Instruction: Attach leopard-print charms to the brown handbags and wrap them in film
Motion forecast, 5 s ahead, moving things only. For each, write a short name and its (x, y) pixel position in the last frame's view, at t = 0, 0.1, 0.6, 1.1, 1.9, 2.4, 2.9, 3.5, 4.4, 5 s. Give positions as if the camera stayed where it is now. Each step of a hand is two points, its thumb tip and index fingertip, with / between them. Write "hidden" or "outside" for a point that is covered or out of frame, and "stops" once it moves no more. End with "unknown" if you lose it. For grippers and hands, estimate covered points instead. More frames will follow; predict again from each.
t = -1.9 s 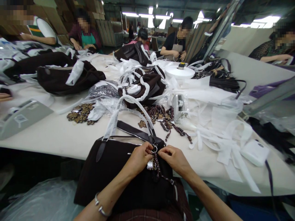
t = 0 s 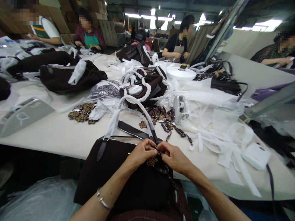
left hand: (158, 153)/(155, 147) (159, 151)/(155, 146) (154, 154)/(151, 146) (154, 155)/(152, 151) (153, 153)/(151, 152) (152, 148)/(149, 151) (147, 142)/(149, 147) (145, 140)/(144, 145) (148, 146)/(152, 147) (148, 145)/(150, 149)
right hand: (165, 155)/(158, 152) (165, 156)/(158, 152) (157, 153)/(154, 152) (157, 154)/(155, 154) (155, 153)/(155, 153) (156, 152)/(154, 153) (160, 148)/(156, 146) (161, 147)/(157, 147) (159, 147)/(156, 144) (157, 148)/(152, 147)

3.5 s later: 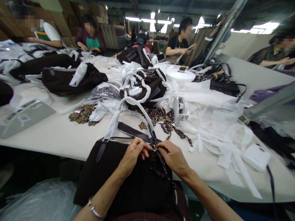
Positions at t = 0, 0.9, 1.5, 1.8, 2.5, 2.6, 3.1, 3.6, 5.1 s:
dark brown handbag with wrapped handles: (125, 174) (124, 173) (123, 173) (123, 173) (123, 172) (123, 172) (123, 173) (122, 151) (138, 141)
leopard-print charm with braided cord: (154, 160) (152, 158) (153, 157) (153, 156) (155, 160) (154, 160) (155, 162) (154, 159) (161, 154)
left hand: (145, 141)/(144, 147) (148, 147)/(151, 148) (148, 146)/(150, 150) (148, 145)/(149, 148) (146, 148)/(150, 145) (146, 148)/(150, 144) (149, 149)/(151, 147) (149, 148)/(153, 147) (156, 142)/(156, 145)
right hand: (160, 148)/(156, 148) (158, 148)/(156, 145) (156, 150)/(152, 148) (156, 148)/(155, 148) (155, 148)/(152, 149) (156, 148)/(152, 148) (154, 150)/(152, 149) (156, 148)/(154, 147) (166, 154)/(165, 151)

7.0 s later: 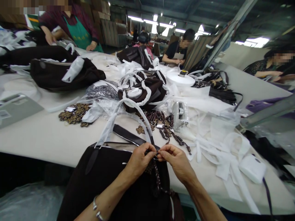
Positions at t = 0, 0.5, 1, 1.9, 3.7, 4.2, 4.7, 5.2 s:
dark brown handbag with wrapped handles: (115, 183) (116, 183) (116, 183) (116, 183) (29, 20) (43, 47) stops
dark brown handbag with wrapped handles: (141, 96) (141, 96) (141, 96) (141, 96) (141, 96) (141, 96) (139, 90) (137, 119)
coiled strap wrapped in white film: (135, 93) (135, 93) (135, 93) (135, 93) (135, 93) (135, 93) (131, 89) (77, 153)
right hand: (161, 151)/(161, 151) (159, 151)/(160, 151) (160, 152)/(161, 153) (159, 154)/(159, 154) outside (154, 92)/(150, 82) (139, 34)/(142, 39) unknown

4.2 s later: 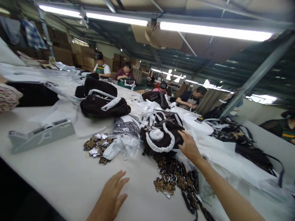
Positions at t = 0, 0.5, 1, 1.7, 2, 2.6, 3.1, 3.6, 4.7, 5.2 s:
dark brown handbag with wrapped handles: (161, 139) (166, 137) (180, 189) outside outside outside outside outside outside outside
coiled strap wrapped in white film: (156, 134) (160, 135) outside outside outside outside outside hidden hidden hidden
left hand: (123, 190)/(128, 179) (126, 197)/(131, 188) (113, 194)/(121, 175) outside outside outside outside outside outside outside
right hand: (181, 144)/(178, 133) (178, 101)/(178, 102) (235, 21)/(233, 43) (184, 202)/(176, 183) unknown

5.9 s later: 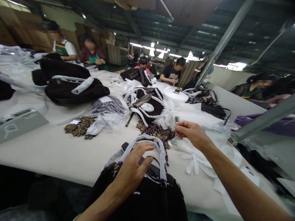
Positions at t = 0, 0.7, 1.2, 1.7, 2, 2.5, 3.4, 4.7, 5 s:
leopard-print charm with braided cord: (172, 135) (151, 164) (146, 166) (144, 164) (143, 166) (136, 173) (136, 168) (134, 170) (134, 169)
left hand: (151, 157)/(156, 149) (150, 157)/(153, 160) (144, 159)/(148, 152) (146, 161)/(144, 164) (142, 165)/(140, 169) (139, 169)/(134, 176) (132, 157)/(129, 164) (132, 157)/(131, 169) (133, 163)/(134, 158)
right hand: (175, 126)/(174, 128) (155, 154)/(155, 154) (150, 165)/(151, 166) (148, 160)/(151, 159) (154, 151)/(153, 149) (143, 162)/(140, 163) (135, 171)/(131, 156) (135, 171)/(134, 168) (136, 167)/(137, 162)

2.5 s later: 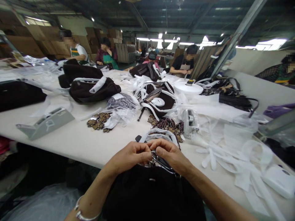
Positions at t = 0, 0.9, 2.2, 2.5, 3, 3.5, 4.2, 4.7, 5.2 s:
dark brown handbag with wrapped handles: (154, 190) (154, 190) (154, 190) (154, 190) (154, 190) (154, 190) (154, 190) (154, 190) (156, 197)
leopard-print charm with braided cord: (151, 160) (151, 156) (148, 158) (148, 157) (151, 163) (146, 163) (147, 160) (156, 165) (190, 185)
left hand: (153, 156)/(149, 162) (146, 146)/(144, 153) (146, 147)/(145, 157) (147, 152)/(148, 147) (146, 147)/(143, 153) (144, 148)/(140, 152) (145, 145)/(142, 151) (151, 153)/(150, 156) (170, 171)/(171, 172)
right hand: (157, 150)/(154, 152) (149, 159)/(145, 146) (149, 159)/(149, 156) (150, 155)/(151, 151) (155, 143)/(145, 154) (152, 151)/(147, 156) (149, 152)/(147, 153) (163, 149)/(161, 156) (182, 166)/(188, 175)

